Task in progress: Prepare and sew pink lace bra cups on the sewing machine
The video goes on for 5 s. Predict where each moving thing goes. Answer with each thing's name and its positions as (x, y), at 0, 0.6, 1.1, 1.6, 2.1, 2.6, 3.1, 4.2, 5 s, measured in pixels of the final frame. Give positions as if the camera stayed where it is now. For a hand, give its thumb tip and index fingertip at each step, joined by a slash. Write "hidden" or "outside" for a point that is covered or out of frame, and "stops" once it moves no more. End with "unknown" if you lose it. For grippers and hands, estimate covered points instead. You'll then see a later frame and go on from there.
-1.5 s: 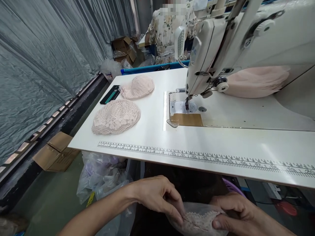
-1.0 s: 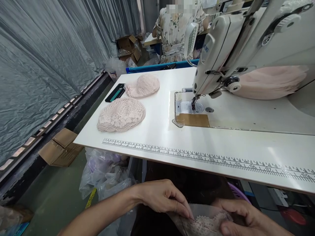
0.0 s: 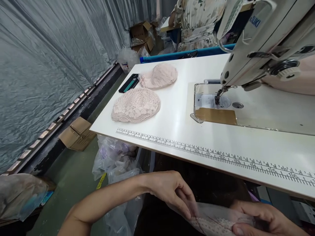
pink lace bra cup with sheer mesh lining: (213, 221) (214, 220) (218, 225) (215, 221) (215, 219) (215, 219) (214, 220) (213, 218) (220, 224)
left hand: (200, 229)/(200, 219) outside/(208, 219) outside/(212, 223) outside/(209, 220) (222, 235)/(211, 219) (215, 228)/(210, 216) (199, 214)/(208, 214) (207, 226)/(204, 217) outside/(211, 223)

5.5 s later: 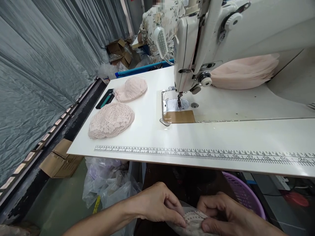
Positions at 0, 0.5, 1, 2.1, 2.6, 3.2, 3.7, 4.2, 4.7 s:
pink lace bra cup with sheer mesh lining: (193, 222) (192, 219) (193, 218) (194, 215) (193, 218) (191, 219) (190, 220) (190, 222) (187, 219)
left hand: (194, 231)/(188, 222) (191, 224)/(186, 218) (192, 224)/(185, 217) (195, 223)/(186, 215) (195, 224)/(188, 220) (192, 224)/(186, 218) (184, 233)/(183, 221) (182, 228)/(184, 222) (173, 235)/(183, 216)
right hand: (197, 223)/(210, 228) (197, 220)/(206, 225) (203, 225)/(205, 224) (201, 220)/(198, 211) (195, 219)/(198, 221) (191, 216)/(201, 221) (190, 214)/(202, 221) (198, 213)/(206, 223) (194, 209)/(203, 222)

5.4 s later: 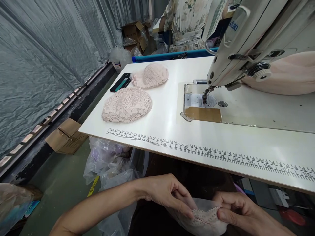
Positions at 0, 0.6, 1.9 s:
pink lace bra cup with sheer mesh lining: (203, 218) (210, 221) (206, 220)
left hand: (198, 223)/(199, 215) outside/(206, 222) outside/(194, 221)
right hand: (215, 209)/(219, 223) (216, 215)/(220, 228) (214, 223)/(217, 216)

